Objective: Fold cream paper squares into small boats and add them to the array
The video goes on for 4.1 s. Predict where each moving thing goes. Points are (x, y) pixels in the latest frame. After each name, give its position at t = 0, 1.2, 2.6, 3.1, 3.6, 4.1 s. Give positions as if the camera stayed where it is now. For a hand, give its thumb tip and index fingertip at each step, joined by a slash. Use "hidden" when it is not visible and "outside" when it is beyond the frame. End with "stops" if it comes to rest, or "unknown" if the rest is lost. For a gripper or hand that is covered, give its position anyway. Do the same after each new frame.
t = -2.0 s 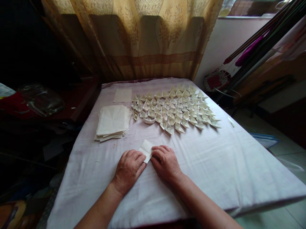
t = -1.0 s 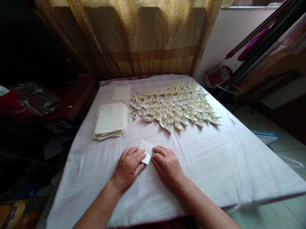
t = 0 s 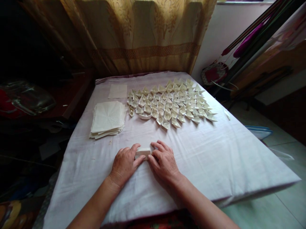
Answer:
left hand: (143, 155)/(140, 147) (140, 154)/(142, 149) (140, 159)/(141, 156) (140, 154)/(145, 153) (140, 162)/(143, 158) (140, 162)/(142, 160)
right hand: (150, 155)/(150, 159) (150, 153)/(149, 152) (152, 158)/(150, 151) (151, 159)/(148, 159) (150, 158)/(147, 153) (150, 158)/(149, 159)

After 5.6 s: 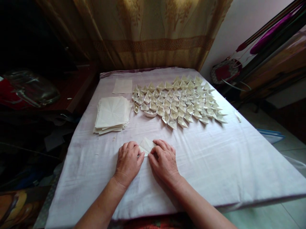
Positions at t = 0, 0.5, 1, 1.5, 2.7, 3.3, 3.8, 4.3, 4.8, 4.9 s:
folded cream paper sheet: (146, 148) (145, 147) (145, 148) (146, 147) (141, 151) stops
left hand: (142, 152)/(140, 155) (142, 152)/(139, 154) (134, 154)/(132, 156) (144, 155)/(145, 156) (136, 168)/(145, 161) (136, 167)/(146, 160) (136, 168)/(146, 160) stops
right hand: (151, 153)/(151, 154) (149, 153)/(150, 154) (150, 153)/(150, 154) (151, 154)/(150, 153) (147, 150)/(147, 153) (145, 150)/(146, 152) (146, 149)/(146, 152) (146, 152)/(147, 152) (149, 150)/(150, 148) (148, 152)/(149, 149)

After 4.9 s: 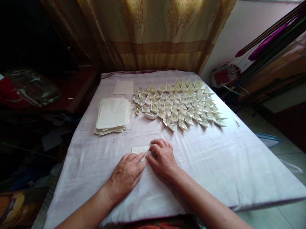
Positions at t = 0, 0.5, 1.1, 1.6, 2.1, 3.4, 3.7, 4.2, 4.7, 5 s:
folded cream paper sheet: (142, 151) (142, 152) (142, 154) (142, 153) (145, 150) (149, 149) (147, 149) (146, 151) stops
left hand: (139, 170)/(147, 164) (139, 171)/(147, 165) (140, 174)/(147, 165) (142, 167)/(146, 162) (142, 158)/(144, 161) (142, 157)/(145, 159) (140, 154)/(144, 154) (141, 156)/(144, 154) (142, 156)/(147, 150) (142, 154)/(145, 152)
right hand: (149, 154)/(150, 152) (151, 152)/(150, 152) (151, 152)/(149, 151) (151, 151)/(148, 148) (153, 153)/(150, 153) (158, 149)/(155, 147) (154, 150)/(150, 148) (151, 151)/(151, 154) stops

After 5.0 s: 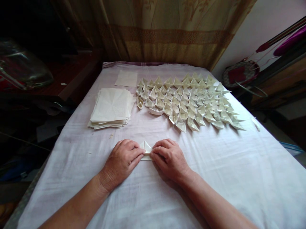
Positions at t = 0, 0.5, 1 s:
left hand: (143, 154)/(145, 153) (139, 149)/(137, 152) (136, 148)/(136, 150)

